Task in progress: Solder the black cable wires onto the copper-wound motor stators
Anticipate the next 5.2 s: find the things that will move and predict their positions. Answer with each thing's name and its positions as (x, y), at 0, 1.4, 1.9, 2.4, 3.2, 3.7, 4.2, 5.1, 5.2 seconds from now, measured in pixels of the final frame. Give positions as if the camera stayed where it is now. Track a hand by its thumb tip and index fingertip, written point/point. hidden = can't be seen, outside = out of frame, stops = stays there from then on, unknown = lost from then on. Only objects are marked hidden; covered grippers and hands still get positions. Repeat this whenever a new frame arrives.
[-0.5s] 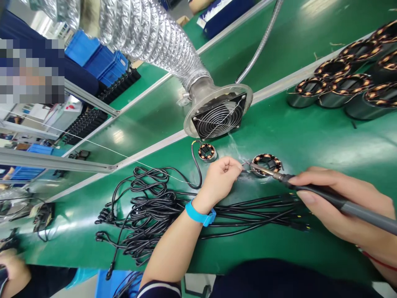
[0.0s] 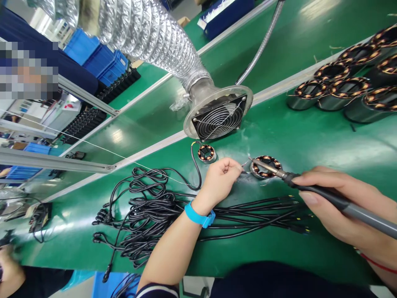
gray soldering iron: (332, 199) (287, 178) (333, 200) (336, 227) (335, 229) (327, 219) (337, 231) (329, 217) (329, 211)
thin silver solder wire: (143, 166) (137, 159) (143, 162) (146, 168) (148, 173) stops
left hand: (241, 168)/(240, 173) (245, 173)/(247, 177) (243, 178)/(242, 183) (244, 181)/(243, 186) (245, 177)/(241, 182) stops
right hand: (298, 185)/(291, 188) (255, 169)/(247, 152) (294, 186)/(284, 172) (304, 210)/(299, 206) (300, 208)/(294, 208) (291, 200)/(274, 187) (303, 212)/(295, 207) (296, 199)/(280, 188) (293, 193)/(275, 180)

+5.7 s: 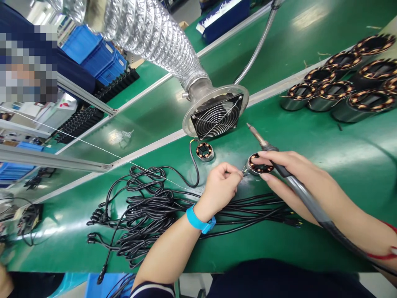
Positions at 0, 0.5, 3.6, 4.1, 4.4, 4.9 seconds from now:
gray soldering iron: (292, 180) (288, 182) (325, 190) (285, 176) (280, 177) (281, 180)
copper-wound motor stator: (261, 165) (257, 164) (261, 164) (256, 164) (256, 165) (258, 174)
thin silver solder wire: (143, 168) (140, 166) (151, 157) (152, 149) (145, 171) (146, 164)
left hand: (242, 172)/(237, 175) (244, 173)/(239, 176) (246, 176)/(249, 181) (251, 174)/(255, 175) (250, 175)/(240, 179) (264, 173)/(246, 175)
right hand: (264, 171)/(254, 156) (262, 172)/(255, 158) (280, 174)/(266, 162) (264, 168)/(252, 160) (260, 171)/(248, 156) (257, 178)/(249, 163)

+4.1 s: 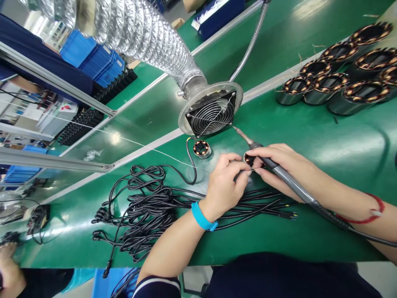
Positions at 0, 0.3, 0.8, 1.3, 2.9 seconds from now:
copper-wound motor stator: (253, 160) (253, 161) (254, 170) (252, 167) (180, 105)
black power cable: (148, 175) (148, 175) (148, 175) (148, 175) (145, 167)
black power cable: (172, 190) (172, 191) (173, 192) (171, 193) (155, 180)
thin silver solder wire: (149, 148) (143, 169) (143, 163) (135, 155) hidden
left hand: (246, 170)/(250, 171) (245, 170)/(236, 175) (257, 168)/(241, 171) (243, 170)/(243, 180) (143, 156)/(142, 158)
right hand: (258, 164)/(246, 156) (255, 166)/(242, 152) (252, 173)/(243, 159) (251, 163)/(243, 152) unknown

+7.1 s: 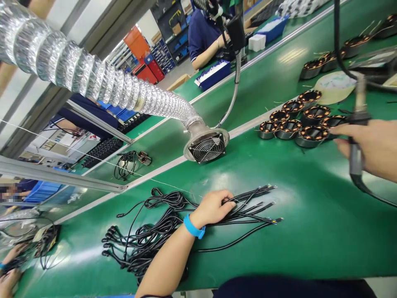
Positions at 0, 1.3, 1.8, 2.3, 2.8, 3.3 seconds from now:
gray soldering iron: (358, 132) (266, 185) (262, 189) (259, 193) (261, 193) (266, 186)
copper-wound motor stator: (312, 137) (249, 182) (247, 186) (246, 190) (247, 190) (252, 181)
thin silver solder wire: (152, 180) (139, 182) (155, 178) (147, 180) (155, 177) (151, 180)
left hand: (233, 203)/(233, 202) (223, 176)/(216, 177) (234, 181)/(234, 185) (241, 176)/(233, 188) (235, 188)/(234, 193) (247, 187)/(243, 195)
right hand: (331, 144)/(321, 137) (251, 185)/(242, 171) unknown

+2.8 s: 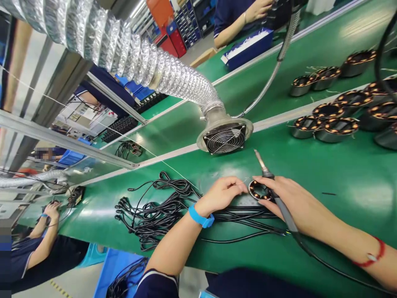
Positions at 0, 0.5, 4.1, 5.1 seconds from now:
gray soldering iron: (278, 199) (287, 192) hidden (303, 200)
copper-wound motor stator: (261, 191) (270, 184) (271, 176) (271, 176)
black power cable: (174, 185) (174, 185) (161, 187) (168, 186)
left hand: (247, 187)/(246, 192) (262, 190)/(256, 197) (179, 188)/(181, 189) (241, 205)/(238, 202)
right hand: (259, 196)/(252, 181) (268, 187)/(261, 172) unknown

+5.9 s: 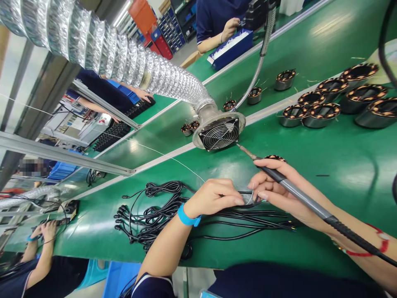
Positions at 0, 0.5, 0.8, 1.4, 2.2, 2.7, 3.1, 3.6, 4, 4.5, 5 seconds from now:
gray soldering iron: (292, 188) (291, 189) (288, 191) (307, 164) (311, 182) (308, 183) (306, 178) (292, 180) (273, 178) (276, 177) (272, 172)
copper-wound motor stator: (273, 162) (273, 162) (273, 162) (273, 162) (273, 162) (273, 162) (273, 162) (260, 168) (258, 170) stops
thin silver solder wire: (164, 155) (164, 155) (166, 150) (162, 168) (166, 163) (168, 163) (168, 163) (163, 163) (162, 162) (176, 157) (176, 157)
left hand: (246, 202)/(243, 209) (247, 204)/(243, 210) (251, 194)/(246, 199) (247, 175)/(245, 178) (245, 175)/(244, 178) (243, 174)/(244, 177) (244, 173)/(243, 177) (244, 172)/(243, 176) (243, 174)/(241, 176) (248, 178)/(247, 183) (244, 175)/(244, 179)
right hand: (257, 188)/(254, 164) (257, 191)/(252, 167) (260, 188)/(254, 169) (278, 165)/(279, 147) (290, 176)/(284, 179) (288, 177)/(284, 179) (286, 177)/(282, 173) (264, 169)/(253, 158) (256, 174)/(248, 158) (255, 174)/(250, 157) (256, 168)/(247, 156)

